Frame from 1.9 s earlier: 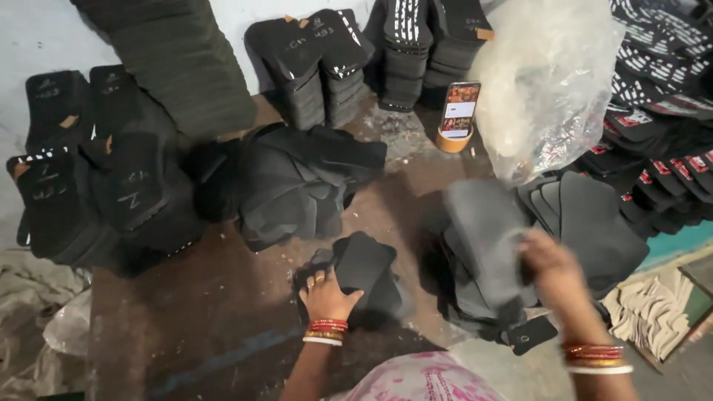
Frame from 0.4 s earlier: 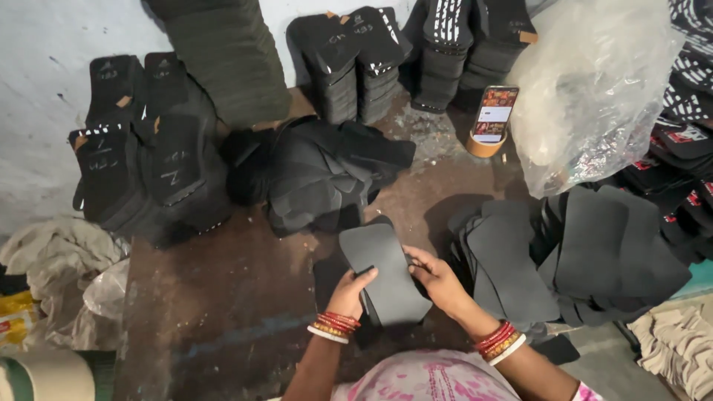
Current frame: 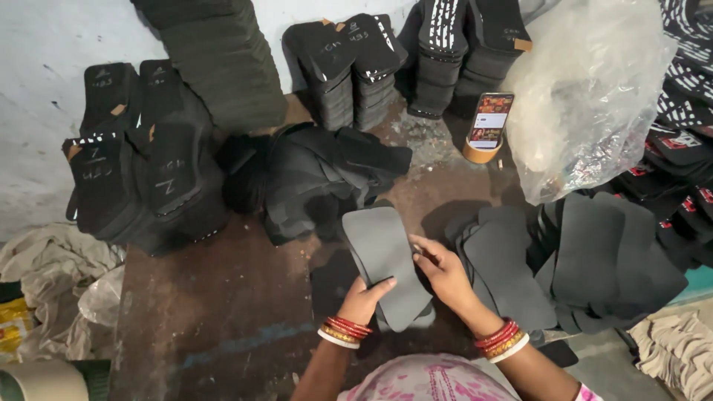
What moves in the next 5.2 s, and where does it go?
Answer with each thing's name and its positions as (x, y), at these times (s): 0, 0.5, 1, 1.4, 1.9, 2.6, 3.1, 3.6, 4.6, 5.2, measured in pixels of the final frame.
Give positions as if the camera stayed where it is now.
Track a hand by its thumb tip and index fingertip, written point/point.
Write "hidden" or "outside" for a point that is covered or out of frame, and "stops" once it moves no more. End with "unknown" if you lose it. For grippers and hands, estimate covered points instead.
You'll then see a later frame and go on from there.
bunch of dark grey shoe-upper cutouts: (385, 267) (389, 261) (401, 261) (402, 259) (388, 251) (415, 264) (387, 259) (413, 263) (390, 247) (414, 264)
black shoe-upper cutout: hidden hidden hidden hidden (435, 262) (507, 259) hidden hidden hidden hidden
black shoe-upper cutout: hidden hidden hidden hidden hidden hidden hidden hidden (452, 270) (512, 253)
left hand: (394, 283)/(394, 269) (400, 281)/(401, 268) (412, 283)/(413, 268) (410, 285)/(411, 271) (405, 273)/(409, 267) (425, 282)/(425, 269) (395, 276)/(398, 265) (414, 285)/(419, 278) (408, 274)/(409, 264) (400, 263)/(405, 257)
right hand: (417, 256)/(411, 237) (418, 267)/(424, 245) (425, 270)/(431, 252) (427, 269)/(432, 252) (460, 264)/(470, 266) (455, 284)/(459, 256) (520, 271)/(515, 246) (456, 286)/(465, 275) (483, 273)/(481, 267) (482, 253)/(479, 243)

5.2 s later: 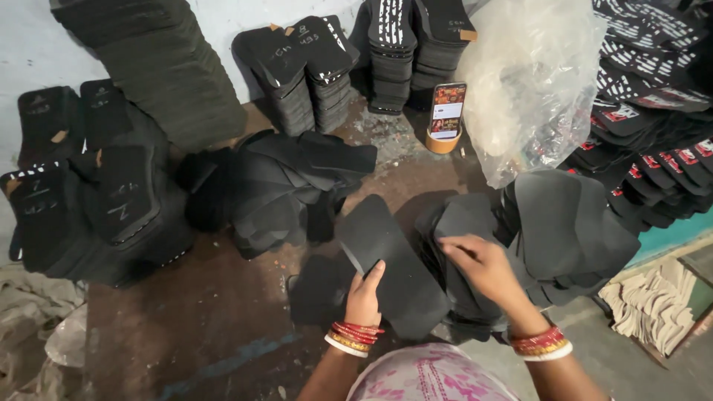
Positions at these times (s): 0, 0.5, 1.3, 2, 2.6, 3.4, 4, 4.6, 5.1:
bunch of dark grey shoe-upper cutouts: (391, 266) (394, 263) (366, 270) (376, 264) (400, 268) (524, 220) (583, 220) stops
left hand: (377, 267)/(382, 260) (388, 272)/(390, 261) (364, 276)/(361, 258) (377, 264)/(375, 254) (411, 290)/(401, 260) (414, 281)/(408, 251) (415, 287)/(418, 272) (377, 284)/(378, 271) (395, 271)/(399, 247)
right hand: (454, 248)/(451, 238) (410, 257)/(411, 231) (502, 257)/(486, 256) (410, 261)/(412, 249) (427, 267)/(424, 245) (550, 230)/(543, 215) (492, 226)/(489, 191) (467, 164)/(467, 149) (418, 214)/(419, 194)

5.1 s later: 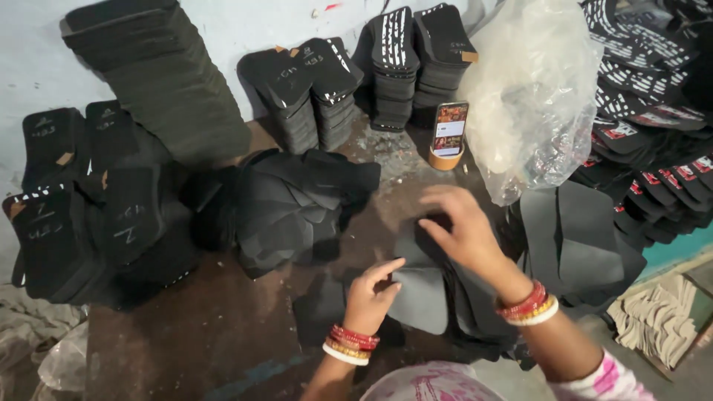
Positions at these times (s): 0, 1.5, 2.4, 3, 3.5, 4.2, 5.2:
small pile of black shoe-upper cutouts: (323, 312) (323, 312) (323, 312) (323, 312) (323, 312) (323, 312) (336, 325)
creased dark grey shoe-upper cutout: (421, 278) (390, 294) (369, 300) (398, 282) (409, 285) (402, 280) hidden
left hand: (399, 288)/(402, 264) (365, 299)/(355, 294) (378, 303)/(396, 282) (384, 299)/(413, 282) (392, 294)/(415, 285) (396, 284)/(408, 269) (334, 346)/(330, 344)
right hand: (422, 232)/(422, 212) (470, 281)/(465, 264) (400, 341)/(397, 300) (422, 313)/(424, 283) (431, 314)/(443, 274) (501, 273)/(505, 250) (376, 347)/(349, 309)

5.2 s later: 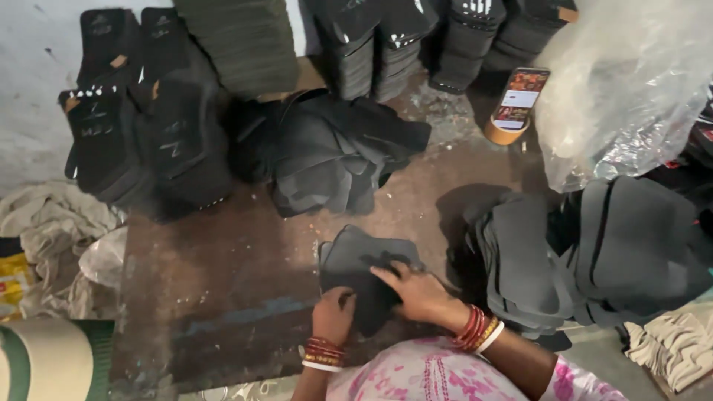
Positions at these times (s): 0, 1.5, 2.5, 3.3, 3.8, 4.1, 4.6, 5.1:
small pile of black shoe-upper cutouts: (362, 276) (366, 262) (376, 273) (365, 267) (379, 251) (365, 260) (384, 259) (398, 270)
left hand: (353, 295)/(349, 293) (416, 285)/(417, 266) (345, 263)/(320, 243) (362, 274)/(356, 273) (385, 279)/(380, 265) (352, 278)/(337, 259) (387, 287)/(392, 264) (395, 299)/(406, 273)
right hand: (395, 305)/(375, 264) (613, 248)/(605, 219) (592, 241)/(616, 220) (387, 277)/(388, 249) (404, 269)/(409, 245) (409, 261)/(402, 247) (390, 278)/(372, 262) (427, 266)/(434, 234)

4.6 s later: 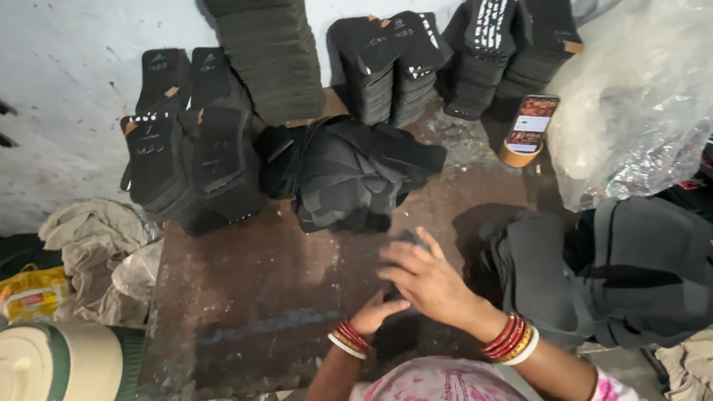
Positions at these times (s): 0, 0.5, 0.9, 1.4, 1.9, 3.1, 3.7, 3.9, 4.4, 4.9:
small pile of black shoe-upper cutouts: (401, 273) (415, 284) (421, 287) (436, 293) (439, 296) (434, 290) (410, 285) (408, 281) (431, 277) (436, 284)
black shoe-upper cutout: hidden hidden hidden (456, 291) (467, 301) (528, 278) (608, 238) (628, 248) (652, 259) hidden
left hand: (403, 303)/(408, 282) (411, 314)/(423, 290) (411, 319)/(420, 288) (421, 295)/(427, 289) (427, 295)/(428, 282) (415, 290)/(416, 286) (391, 300)/(400, 290) (390, 297)/(394, 287) (403, 299)/(418, 280) (417, 287)/(420, 279)
right hand: (407, 290)/(390, 273) (444, 279)/(450, 249) (439, 277)/(454, 243) (472, 283)/(482, 244) (481, 284)/(490, 259) (538, 276)/(559, 240) (637, 240)/(659, 216) (638, 253)/(651, 237) (661, 260)/(667, 249) (506, 287)/(513, 284)

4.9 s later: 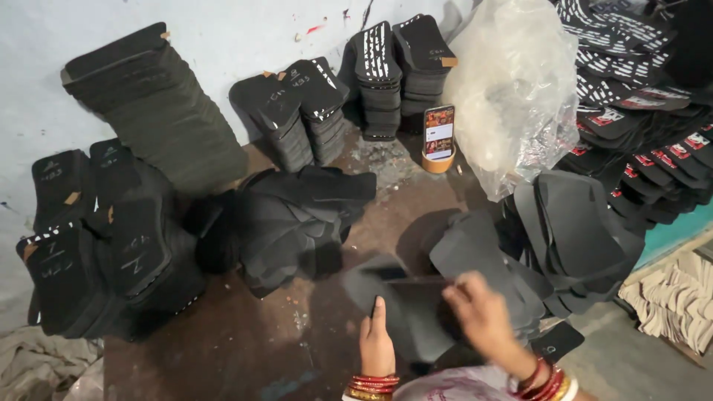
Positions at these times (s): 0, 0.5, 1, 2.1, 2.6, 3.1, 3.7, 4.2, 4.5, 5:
loose heap of black fabric cutouts: (285, 226) (285, 226) (286, 220) (283, 291) (275, 294) stops
thin stack of dark grey cutouts: hidden hidden hidden (364, 194) (380, 190) (369, 226) (380, 286) (381, 282) (374, 300) (377, 282)
left hand: (383, 313)/(385, 303) (403, 301)/(389, 302) (342, 259)/(324, 236) (313, 369)/(324, 344) unknown
right hand: (457, 289)/(462, 284) (445, 321)/(445, 270) (528, 268)/(543, 240) (423, 284)/(413, 274) (382, 214)/(373, 190) (383, 223)/(377, 202) (403, 269)/(390, 253) (418, 278)/(415, 271) (418, 289)/(408, 289) (409, 302)/(403, 282)

